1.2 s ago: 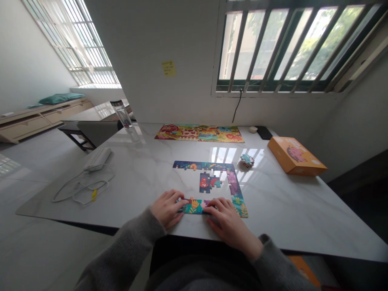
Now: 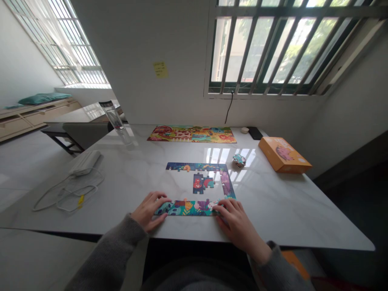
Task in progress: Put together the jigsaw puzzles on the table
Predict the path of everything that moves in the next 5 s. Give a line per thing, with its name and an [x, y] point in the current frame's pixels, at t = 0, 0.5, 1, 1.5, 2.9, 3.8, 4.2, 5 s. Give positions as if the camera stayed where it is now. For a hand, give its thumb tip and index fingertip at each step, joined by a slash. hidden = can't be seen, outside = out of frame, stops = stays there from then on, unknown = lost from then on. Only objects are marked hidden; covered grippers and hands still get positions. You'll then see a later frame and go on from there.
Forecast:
red and teal puzzle piece: [209, 183] [209, 183] [209, 183] [209, 183] [192, 181] [148, 182] stops
left hand: [164, 211]/[170, 201] [189, 196]/[194, 185] [197, 194]/[199, 177] [197, 194]/[200, 177] [189, 185]/[191, 174] [144, 185]/[147, 175] [144, 183]/[146, 176] [153, 180]/[156, 176]
right hand: [219, 215]/[213, 209] [219, 215]/[213, 209] [219, 214]/[211, 208] [212, 175]/[209, 173] [205, 178]/[204, 176] [206, 181]/[202, 177] [198, 183]/[202, 177] [201, 176]/[202, 173]

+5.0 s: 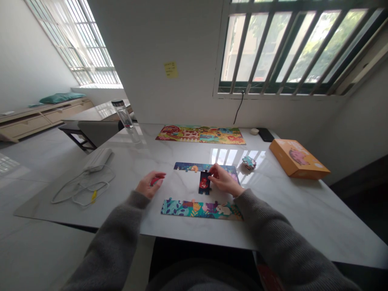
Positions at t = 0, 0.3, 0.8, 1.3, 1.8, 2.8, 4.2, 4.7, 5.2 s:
purple puzzle piece with red-orange figure: [204, 188] [202, 188] [201, 187] [174, 180] [175, 183] [176, 182] stops
dark purple puzzle piece: [205, 176] [204, 176] [210, 176] [205, 182] [203, 185] [181, 175] [176, 175] stops
left hand: [162, 179]/[165, 175] [191, 181]/[193, 175] [197, 194]/[198, 184] [170, 185]/[172, 177] [170, 187]/[172, 179] [171, 187]/[173, 178] [173, 186]/[176, 174] [174, 181]/[174, 169] [179, 180]/[179, 169]
right hand: [209, 177]/[210, 173] [207, 176]/[210, 173] [215, 175]/[213, 171] [210, 181]/[208, 178] [209, 190]/[208, 183] [187, 174]/[187, 173] [182, 174]/[176, 170] [209, 179]/[203, 174] [226, 182]/[223, 172]

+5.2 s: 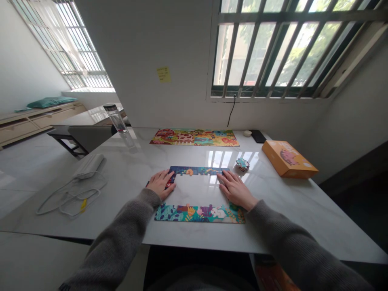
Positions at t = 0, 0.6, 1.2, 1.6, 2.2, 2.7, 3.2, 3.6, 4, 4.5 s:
left hand: [173, 184]/[174, 173] [175, 185]/[175, 175] [176, 181]/[175, 174] [171, 186]/[170, 176] [174, 188]/[173, 179] [164, 193]/[168, 183] [162, 196]/[169, 189] [165, 196]/[173, 183] [172, 192]/[177, 179] [167, 194]/[170, 184]
right hand: [221, 185]/[218, 175] [228, 185]/[222, 175] [227, 185]/[222, 175] [222, 184]/[219, 173] [175, 189]/[173, 178] [176, 188]/[173, 178] [177, 188]/[173, 178] [178, 186]/[174, 179] stops

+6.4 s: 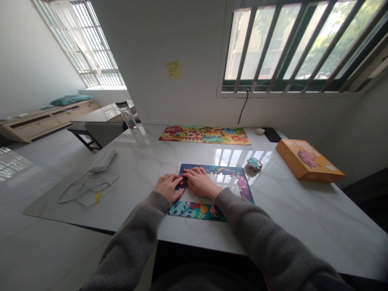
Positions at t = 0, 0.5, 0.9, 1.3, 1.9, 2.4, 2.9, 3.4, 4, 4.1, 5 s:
red and teal puzzle piece: hidden hidden hidden hidden [167, 179] [167, 180] [166, 179] [169, 181] [178, 185] [178, 186] [179, 194]
left hand: [182, 189]/[183, 179] [182, 188]/[183, 180] [181, 188]/[183, 179] [181, 188]/[183, 179] [165, 185]/[167, 174] [164, 185]/[164, 170] [167, 182]/[166, 170] [172, 179]/[168, 176] [179, 183]/[174, 181] [179, 183]/[174, 181] [176, 186]/[177, 186]
right hand: [188, 182]/[183, 176] [190, 179]/[184, 172] [231, 174]/[223, 172] [238, 177]/[234, 171] [237, 180]/[233, 172] [237, 180]/[233, 172] [237, 180]/[233, 172] [233, 177]/[232, 168] [179, 194]/[176, 185] [179, 195]/[175, 185] [181, 204]/[178, 196]

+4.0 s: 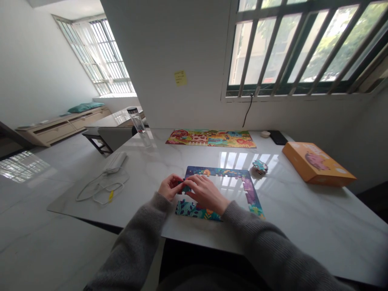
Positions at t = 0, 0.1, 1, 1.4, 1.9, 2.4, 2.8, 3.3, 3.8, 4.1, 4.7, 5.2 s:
red and teal puzzle piece: [184, 187] [185, 187] [185, 195] [185, 195] [184, 196] [185, 199] [185, 199] [184, 198] [184, 198] [184, 198] hidden hidden
teal patterned puzzle piece: hidden hidden hidden hidden hidden hidden hidden hidden hidden [260, 164] [259, 164] [244, 168]
left hand: [186, 184]/[181, 182] [186, 184]/[181, 182] [183, 187]/[183, 188] [182, 189]/[183, 190] [182, 199]/[184, 195] [183, 198]/[185, 195] [184, 198]/[185, 195] [182, 187]/[183, 186] [184, 184]/[186, 186] [186, 184]/[187, 185] [212, 172]/[213, 173] [215, 177]/[217, 177]
right hand: [186, 195]/[183, 186] [186, 196]/[183, 186] [187, 205]/[185, 197] [188, 204]/[184, 196] [189, 203]/[186, 196] [191, 219]/[189, 209] [191, 219]/[189, 211] [191, 219]/[189, 210] [197, 207]/[194, 201] [222, 189]/[218, 186] [258, 168]/[261, 166] [245, 173]/[246, 166]

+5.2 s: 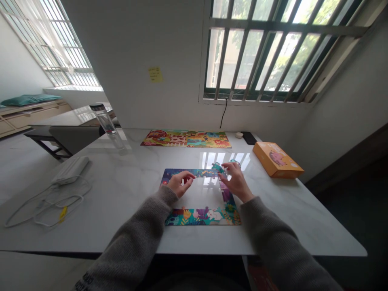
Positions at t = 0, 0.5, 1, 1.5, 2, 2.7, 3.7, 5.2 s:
teal patterned puzzle piece: [219, 168] [201, 183] [198, 192] [202, 186] [200, 182] [200, 189] [200, 192] [195, 200]
left hand: [192, 179]/[194, 179] [198, 182]/[194, 178] [199, 183]/[199, 180] [200, 192]/[202, 183] [198, 188]/[198, 182] [197, 195]/[198, 189] [195, 195]/[198, 189] [190, 206]/[194, 198]
right hand: [221, 173]/[221, 166] [206, 189]/[203, 178] [204, 191]/[201, 175] [207, 186]/[203, 175] [211, 189]/[205, 176] [207, 194]/[201, 183] [227, 175]/[223, 175] [218, 184]/[213, 184]

